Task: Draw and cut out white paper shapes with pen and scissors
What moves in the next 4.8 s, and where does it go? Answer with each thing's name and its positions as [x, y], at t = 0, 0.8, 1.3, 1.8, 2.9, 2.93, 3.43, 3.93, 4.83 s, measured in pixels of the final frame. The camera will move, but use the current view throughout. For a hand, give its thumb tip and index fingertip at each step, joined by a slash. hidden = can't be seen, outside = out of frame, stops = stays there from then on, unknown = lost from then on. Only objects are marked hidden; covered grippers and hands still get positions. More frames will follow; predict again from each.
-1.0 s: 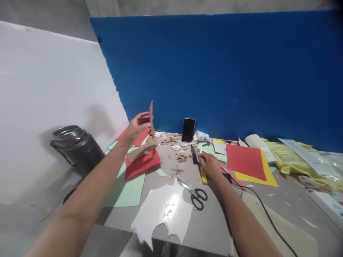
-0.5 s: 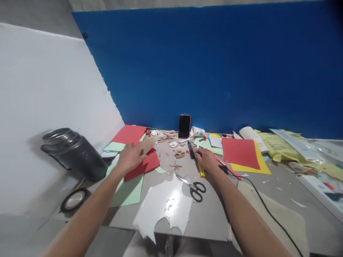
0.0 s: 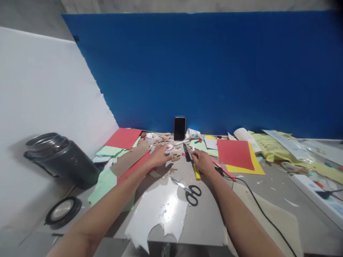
white cardboard sheet with cut edges: [159, 211] [159, 211] [159, 211] [159, 211] [159, 211] [159, 211] [159, 211] [162, 216] [138, 156]
black-handled scissors: [189, 191] [189, 191] [189, 191] [189, 191] [189, 191] [189, 191] [191, 191] [191, 192] [192, 184]
small brown cardboard cutouts: [175, 157] [158, 145] hidden hidden [160, 145] stops
left hand: [174, 157]/[170, 150] [156, 145]/[156, 143] unknown
right hand: [194, 155]/[191, 157] [194, 155]/[191, 157] [193, 155]/[190, 156] [193, 154]/[190, 155] [188, 156]/[187, 155] [189, 156]/[188, 155] [185, 187]/[188, 182] [189, 192]/[192, 187] [191, 182]/[192, 179]

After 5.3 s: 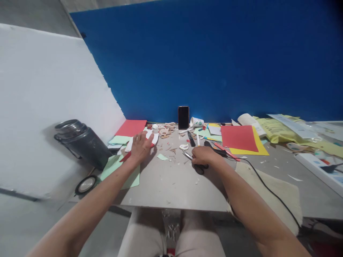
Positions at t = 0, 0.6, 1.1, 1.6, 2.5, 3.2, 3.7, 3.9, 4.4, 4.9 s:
black-handled scissors: [196, 163] [196, 165] [198, 163] [199, 162] [199, 160] [203, 154] [205, 152] stops
trimmed red paper sheet: [129, 156] [129, 156] [129, 156] [129, 156] hidden [139, 154] stops
bunch of cardboard trimmings: [173, 152] [173, 152] [173, 152] [172, 155] [176, 166] [180, 167] [180, 167] [180, 168] [180, 169] [182, 174]
left hand: [153, 146]/[154, 137] [162, 162]/[162, 163] [142, 136]/[140, 134] [178, 158]/[175, 148] unknown
right hand: [195, 161]/[196, 159] [196, 163]/[196, 160] [198, 160]/[198, 158] [198, 157]/[199, 156] [199, 156]/[200, 155] [203, 150]/[205, 149] [204, 143]/[206, 144] [205, 143]/[207, 143] [204, 143]/[207, 144] [201, 145]/[204, 145]

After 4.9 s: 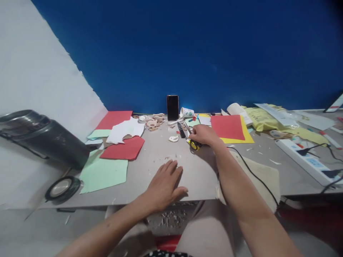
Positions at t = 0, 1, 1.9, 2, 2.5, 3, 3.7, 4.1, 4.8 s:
black-handled scissors: [194, 143] [193, 143] [183, 155] [184, 155] [184, 161] [195, 162] [196, 164] stops
bunch of cardboard trimmings: [171, 167] [176, 177] hidden hidden hidden hidden hidden hidden hidden
left hand: [185, 184]/[184, 166] [179, 182]/[172, 161] [175, 219]/[184, 212] [170, 220]/[178, 220] [177, 212]/[184, 211] [138, 178]/[141, 173] [160, 206]/[170, 199] [153, 168]/[159, 171] [135, 129]/[134, 126]
right hand: [191, 136]/[194, 137] [191, 137]/[193, 136] [182, 150]/[185, 150] [181, 151]/[184, 151] [183, 159]/[185, 157] [180, 157]/[184, 153] [174, 154]/[177, 153] [168, 151]/[169, 153] [177, 135]/[176, 136]

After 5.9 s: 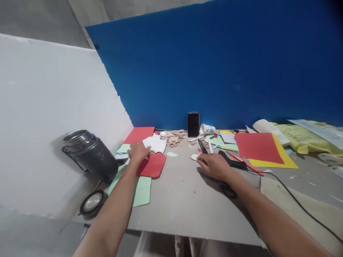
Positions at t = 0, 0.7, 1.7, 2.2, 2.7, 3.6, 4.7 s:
white cardboard sheet with cut edges: [153, 144] [169, 146] [194, 186] [192, 195] [192, 195] [189, 157] [196, 159]
black-handled scissors: [227, 190] [223, 184] [233, 182] stops
left hand: [150, 144]/[144, 140] [161, 140]/[161, 137] [173, 150]/[172, 158] [181, 156]/[177, 166] [190, 189]/[186, 176] [183, 155]/[176, 149] [180, 153]/[177, 155]
right hand: [200, 161]/[199, 164] [213, 178]/[218, 173] [200, 165]/[202, 166] [206, 152]/[205, 154] [194, 159]/[198, 155] [200, 153]/[203, 156] [204, 147]/[200, 151]

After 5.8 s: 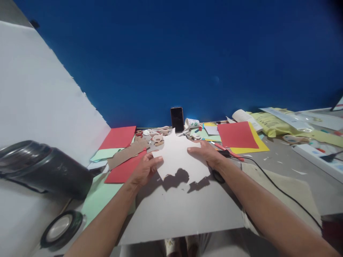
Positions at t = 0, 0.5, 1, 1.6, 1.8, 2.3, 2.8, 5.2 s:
white cardboard sheet with cut edges: [180, 157] [172, 145] [174, 138] [175, 136] [173, 136] [182, 158] [170, 166] [169, 148]
left hand: [165, 157]/[163, 155] [160, 150]/[159, 148] [159, 151]/[160, 153] [170, 158]/[168, 157] [168, 158]/[167, 160] [165, 156]/[161, 149] [163, 155]/[160, 152] [150, 146]/[156, 147]
right hand: [187, 149]/[186, 147] [196, 132]/[192, 145] unknown

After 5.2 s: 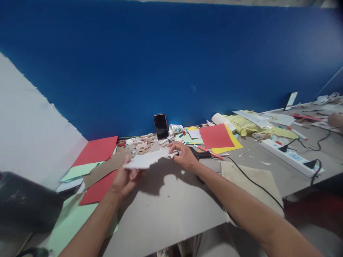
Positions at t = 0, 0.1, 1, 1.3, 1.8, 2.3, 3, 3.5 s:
white cardboard sheet with cut edges: [148, 158] [149, 161] [162, 191] stops
left hand: [133, 157]/[140, 157] [135, 157]/[139, 156] [139, 168]/[145, 171] [169, 206]/[180, 201] [182, 206]/[182, 214] [199, 201]/[195, 207] [241, 227]/[235, 223] [162, 209]/[163, 221]
right hand: [173, 157]/[171, 156] [176, 157]/[171, 156] [179, 153]/[175, 154] [176, 160]/[172, 162] [167, 167]/[166, 166] [166, 153]/[169, 167] [226, 99]/[221, 121] [186, 150]/[190, 154]

